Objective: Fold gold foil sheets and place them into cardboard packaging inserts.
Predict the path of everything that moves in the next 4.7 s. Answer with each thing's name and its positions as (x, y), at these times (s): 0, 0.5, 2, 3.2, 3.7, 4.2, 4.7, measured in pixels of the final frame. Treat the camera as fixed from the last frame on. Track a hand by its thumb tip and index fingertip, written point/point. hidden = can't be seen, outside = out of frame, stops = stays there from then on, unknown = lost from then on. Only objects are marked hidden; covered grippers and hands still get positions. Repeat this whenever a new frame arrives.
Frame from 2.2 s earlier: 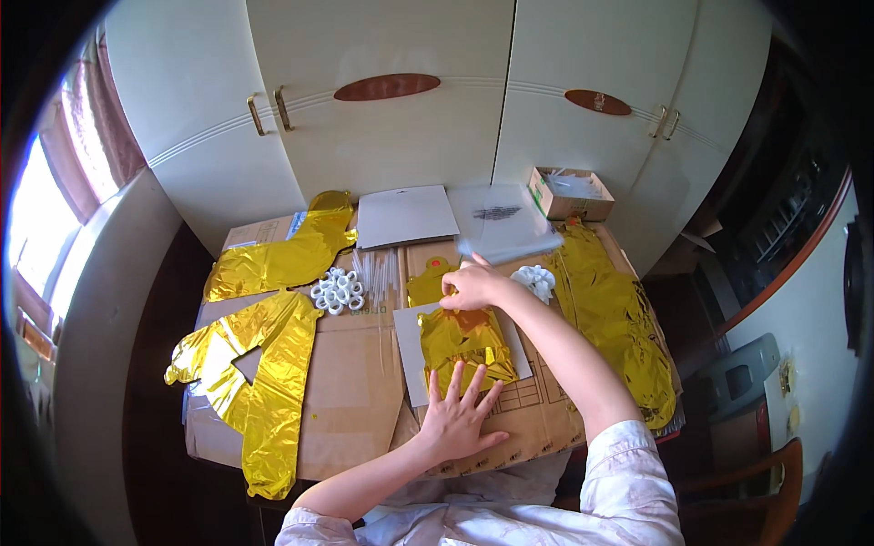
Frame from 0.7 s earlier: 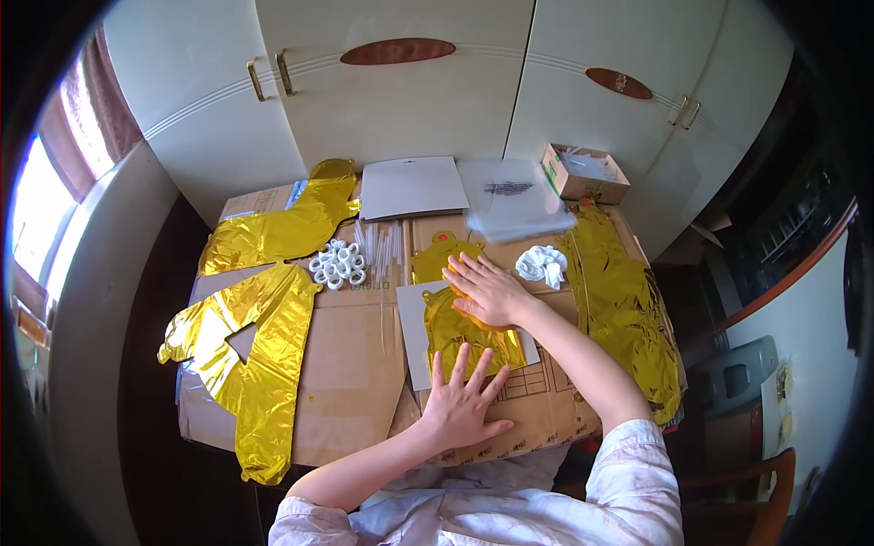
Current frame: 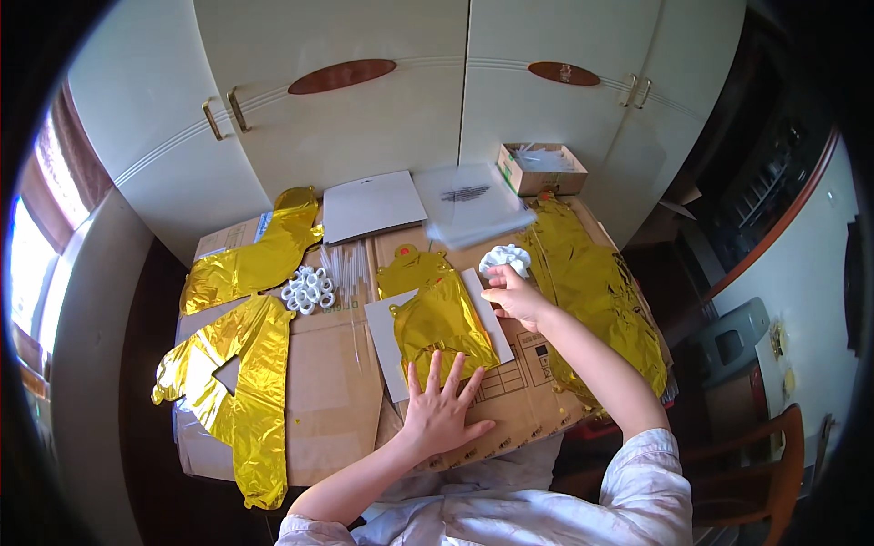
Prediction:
FALL printed card insert with white back: (437, 332) (451, 278) (468, 457) (443, 367) (461, 406) (454, 402) (451, 397)
left hand: (492, 423)/(481, 368) (491, 422)/(480, 366) (489, 479)/(492, 427) (488, 472)/(496, 421) (490, 476)/(476, 433) (487, 474)/(473, 430) (488, 475)/(472, 443)
right hand: (480, 291)/(487, 274) (484, 248)/(485, 243) (529, 457)/(532, 454) (502, 374)/(486, 364) (523, 414)/(509, 403) (455, 431)/(434, 399) (448, 422)/(429, 391)

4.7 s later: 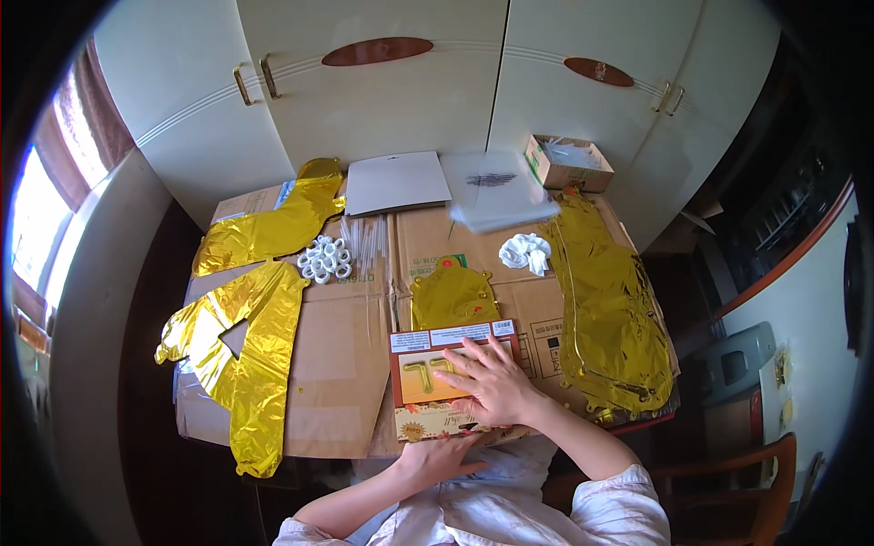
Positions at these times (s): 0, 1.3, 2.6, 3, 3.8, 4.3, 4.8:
folded gold foil balloon: (453, 302) (453, 302) (452, 316) (450, 311) (451, 309) (454, 307) (441, 365)
left hand: (485, 464)/(473, 430) (471, 440)/(466, 401) (479, 458)/(487, 429) (485, 421)/(487, 378) unknown
right hand: (451, 406)/(435, 373) (465, 380)/(450, 358) (478, 327)/(467, 323) (475, 318)/(467, 311) (460, 301)/(467, 269) (464, 291)/(462, 280) (490, 360)/(481, 354)

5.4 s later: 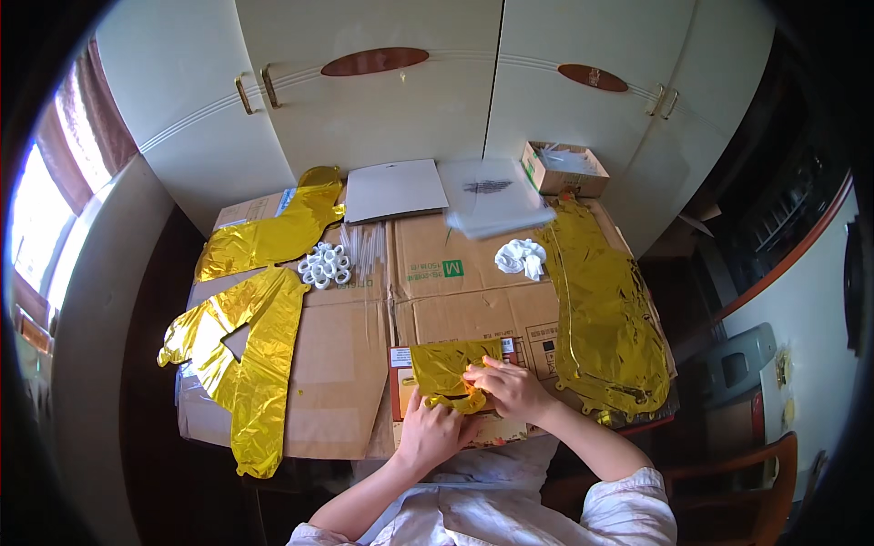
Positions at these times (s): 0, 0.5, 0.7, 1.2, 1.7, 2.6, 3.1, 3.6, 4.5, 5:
folded gold foil balloon: (449, 369) (468, 369) (473, 375) (467, 384) (455, 381) (463, 394) stops
left hand: (473, 424)/(459, 412) (461, 364)/(464, 335) (468, 379)/(469, 346) (466, 381)/(466, 342) (448, 390)/(426, 345) (475, 379)/(491, 341) (472, 381)/(494, 358) (473, 379)/(495, 351) (480, 389)/(487, 341) (480, 380)/(490, 341)
right hand: (489, 387)/(473, 380) (484, 392)/(477, 388) (484, 398)/(478, 390) (465, 379)/(471, 337) (462, 395)/(478, 342) (472, 401)/(489, 353) (482, 448)/(471, 437) (475, 450)/(472, 434) (524, 381)/(497, 370) (510, 389)/(499, 368)

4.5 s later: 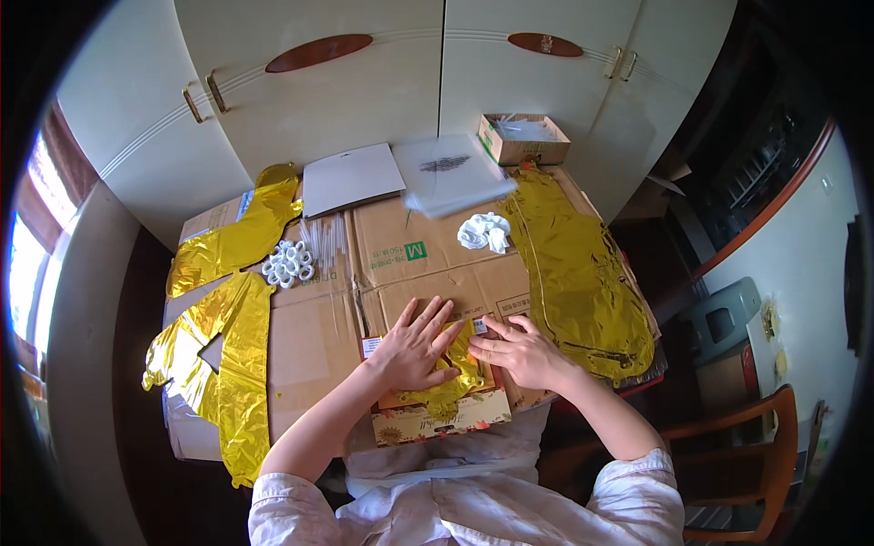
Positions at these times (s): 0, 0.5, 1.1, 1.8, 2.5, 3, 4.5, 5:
left hand: (457, 370)/(458, 319) (456, 361)/(461, 319) (455, 368)/(473, 328) (460, 383)/(471, 342) (462, 380)/(465, 342) (445, 411)/(457, 367) (461, 376)/(431, 315) (425, 361)/(422, 318)
right hand: (501, 357)/(472, 349) (488, 367)/(474, 346) (453, 437)/(431, 417) (474, 346)/(468, 317) (439, 360)/(437, 312) (440, 364)/(434, 319) (441, 370)/(442, 321) (446, 366)/(457, 322)

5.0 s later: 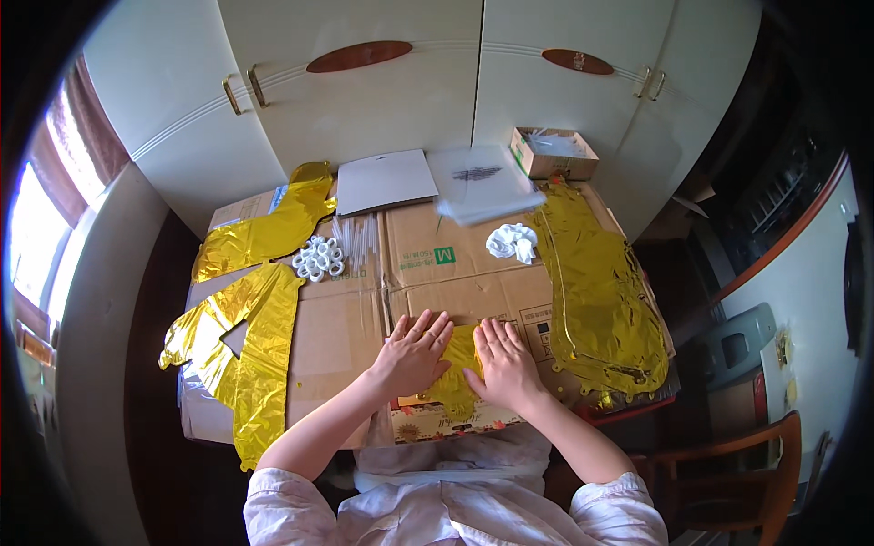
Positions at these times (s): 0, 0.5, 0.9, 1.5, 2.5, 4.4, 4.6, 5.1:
FALL printed card insert with white back: (455, 384) (455, 384) (456, 387) (472, 404) (587, 323) stops
left hand: (447, 364)/(448, 322) (482, 362)/(487, 315) (479, 366)/(495, 328) (483, 360)/(495, 324) (482, 366)/(502, 334) (474, 341)/(490, 309) (479, 354)/(494, 319) (481, 365)/(502, 339)
right hand: (466, 370)/(481, 328) (471, 371)/(490, 330) (483, 440)/(478, 422) (499, 444)/(493, 432) (588, 383)/(589, 365) (462, 384)/(467, 380) (464, 404)/(468, 395) (471, 410)/(475, 381)

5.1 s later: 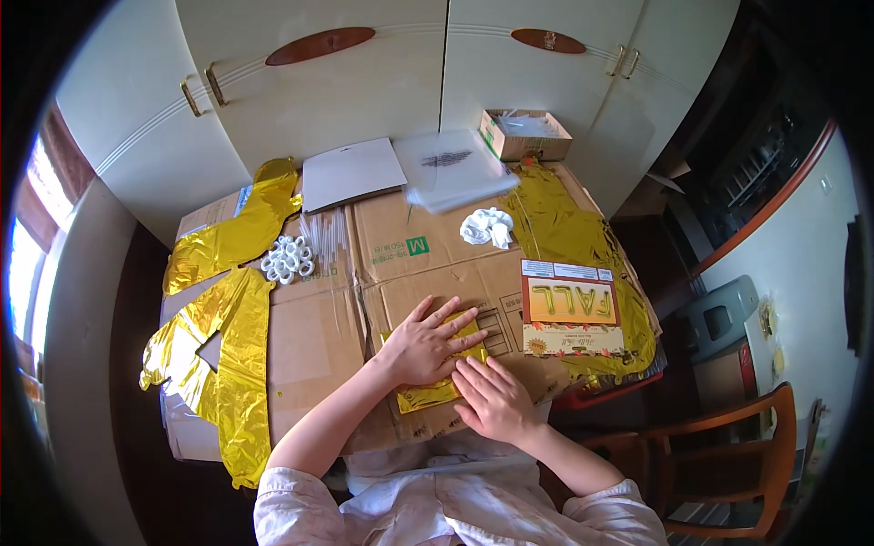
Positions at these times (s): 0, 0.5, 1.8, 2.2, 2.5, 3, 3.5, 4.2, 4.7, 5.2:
folded gold foil balloon: (440, 369) (436, 370) (570, 352) (587, 339) (560, 337) (527, 314) (502, 371) (484, 398) (478, 396) (468, 393)
FALL printed card insert with white back: (569, 308) (569, 308) (569, 308) (553, 294) (510, 303) (390, 340) (453, 385) (470, 380) stops
left hand: (464, 357)/(484, 329) (461, 351)/(475, 314) (520, 326)/(544, 303) (534, 293)/(536, 258) (466, 289)/(462, 279) (368, 395)/(369, 396) (408, 444)/(457, 441) (480, 462)/(484, 435) (476, 435)/(488, 424) (481, 432)/(496, 424)
right hand: (458, 405)/(458, 375) (451, 427)/(453, 377) (594, 354)/(588, 362) (611, 349)/(607, 348) (586, 346)/(578, 339) (564, 322)/(551, 303) (529, 381)/(524, 363) (503, 423)/(498, 411) (537, 453)/(518, 436) (467, 406)/(446, 376)

